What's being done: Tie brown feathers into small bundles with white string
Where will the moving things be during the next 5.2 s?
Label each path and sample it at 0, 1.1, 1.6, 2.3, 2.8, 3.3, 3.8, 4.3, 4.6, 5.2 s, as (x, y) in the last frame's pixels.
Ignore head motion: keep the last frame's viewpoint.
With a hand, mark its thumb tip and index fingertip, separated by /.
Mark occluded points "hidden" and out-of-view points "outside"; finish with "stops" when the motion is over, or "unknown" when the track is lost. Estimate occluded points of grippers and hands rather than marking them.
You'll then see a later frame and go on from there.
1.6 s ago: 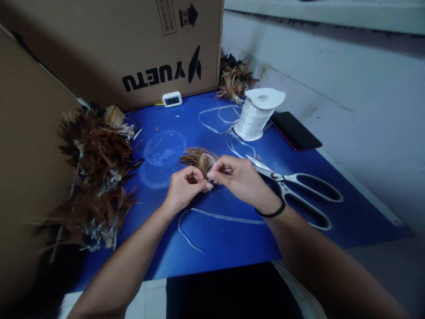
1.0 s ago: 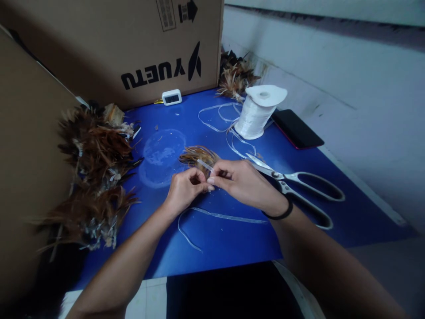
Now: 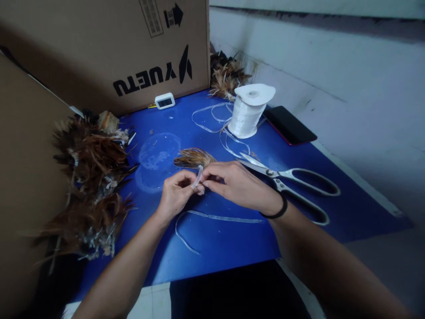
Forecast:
small brown feather bundle: (201, 189) (197, 188) (197, 184) (198, 179) (203, 181) (199, 189) (202, 186) (203, 188) stops
short white string: (199, 176) (192, 174) (192, 174) (192, 174) (190, 171) (194, 168) (204, 162) (202, 181) (204, 185) (203, 177)
right hand: (208, 180)/(201, 186) (200, 180)/(188, 173) (190, 200)/(165, 200) (207, 169)/(205, 172) (198, 182)/(192, 180) (195, 181)/(193, 181) (202, 165)/(204, 169) (202, 183)/(199, 181) (203, 183)/(194, 187) (200, 177)/(197, 180)

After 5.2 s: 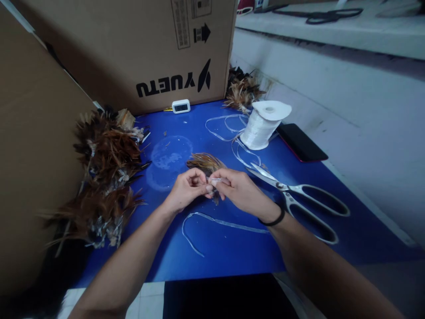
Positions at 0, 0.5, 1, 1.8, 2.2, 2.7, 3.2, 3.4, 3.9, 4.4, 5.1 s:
short white string: (216, 181) (228, 193) (216, 194) (199, 177) (198, 177) (197, 176) (200, 178) (199, 178) (196, 175) (199, 174) (207, 176)
left hand: (215, 189)/(205, 183) (219, 193)/(213, 192) (223, 198)/(218, 197) (218, 191)/(212, 187) (216, 189)/(211, 186) (215, 187)/(210, 185) (215, 188)/(210, 186) (214, 188)/(209, 185) (213, 188)/(207, 186) (212, 190)/(206, 189) (210, 183)/(199, 179)
right hand: (214, 180)/(210, 183) (219, 175)/(211, 184) (216, 181)/(206, 184) (218, 187)/(216, 190) (215, 187)/(217, 190) (214, 184)/(214, 187) (212, 182)/(214, 189) (212, 182)/(214, 188) (212, 186)/(212, 191) (212, 190)/(210, 197) (214, 184)/(208, 181)

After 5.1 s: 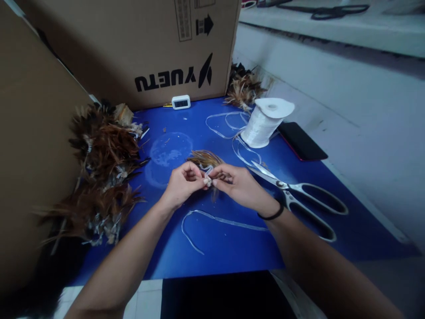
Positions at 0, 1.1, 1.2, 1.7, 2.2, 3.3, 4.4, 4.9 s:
short white string: (208, 174) (211, 173) (211, 172) (211, 172) (210, 171) (199, 167) (196, 169) (197, 169)
left hand: (211, 181)/(199, 177) (209, 180)/(199, 175) (209, 180)/(199, 174) (210, 181)/(200, 172) (212, 179)/(198, 172) (207, 174)/(194, 167) (208, 173)/(206, 174) (208, 174)/(205, 176)
right hand: (214, 181)/(209, 178) (213, 177)/(213, 182) (214, 177)/(212, 183) (217, 177)/(215, 187) (217, 177)/(214, 182) (215, 172)/(213, 175) (214, 175)/(212, 178) (216, 178)/(214, 182)

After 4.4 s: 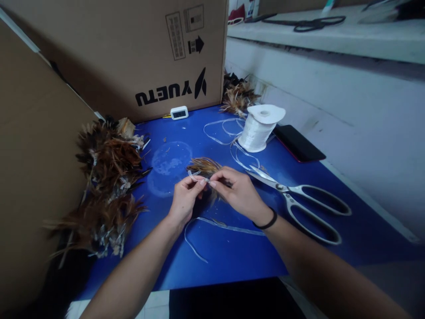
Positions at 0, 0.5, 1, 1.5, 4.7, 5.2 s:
small brown feather bundle: (211, 192) (211, 194) (213, 189) (213, 193) (178, 156) (179, 156)
large silver scissors: (286, 191) (286, 191) (286, 191) (286, 191) hidden (293, 199)
left hand: (207, 180)/(206, 181) (208, 181)/(205, 184) (209, 182)/(208, 174) (208, 181)/(209, 180) (188, 170)/(188, 171) (188, 170)/(187, 170)

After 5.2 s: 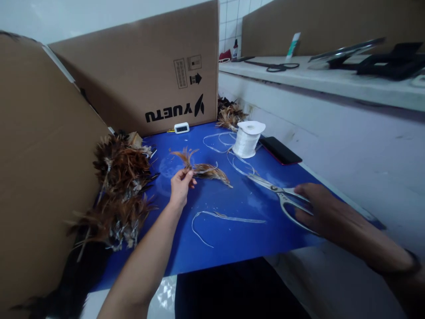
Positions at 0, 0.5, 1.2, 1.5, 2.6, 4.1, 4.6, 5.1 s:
small brown feather bundle: (186, 159) (187, 156) (195, 154) (197, 154) (202, 156) (146, 203) (144, 216) (135, 211)
large silver scissors: (279, 191) (248, 205) (223, 193) (223, 192) (225, 194) hidden (276, 195) (276, 195)
short white string: hidden (198, 169) (203, 171) (204, 171) (209, 175) stops
left hand: (194, 170)/(192, 172) (194, 170)/(191, 170) (198, 171)/(195, 170) (200, 171)/(197, 171) (204, 173)/(201, 173) (146, 216)/(144, 217) (146, 233)/(142, 232) (142, 224)/(143, 222)
right hand: (297, 207)/(294, 195) (255, 213)/(237, 206) (224, 198)/(216, 203) stops

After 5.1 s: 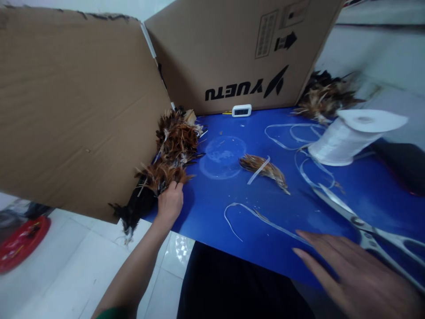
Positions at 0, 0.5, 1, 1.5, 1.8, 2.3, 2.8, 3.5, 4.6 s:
short white string: (259, 170) (259, 170) (261, 165) (246, 143) (221, 145) (235, 141) stops
long white string: (258, 214) (258, 214) (258, 214) (258, 214) (258, 214) (250, 206) (272, 155) (249, 183) (289, 162)
left hand: (182, 189)/(182, 188) (210, 179)/(215, 175) (255, 179)/(251, 177) (235, 156)/(234, 157) (216, 152)/(216, 153) (220, 155)/(219, 155) (215, 151)/(218, 149) (217, 148)/(218, 140) (243, 171)/(251, 171)

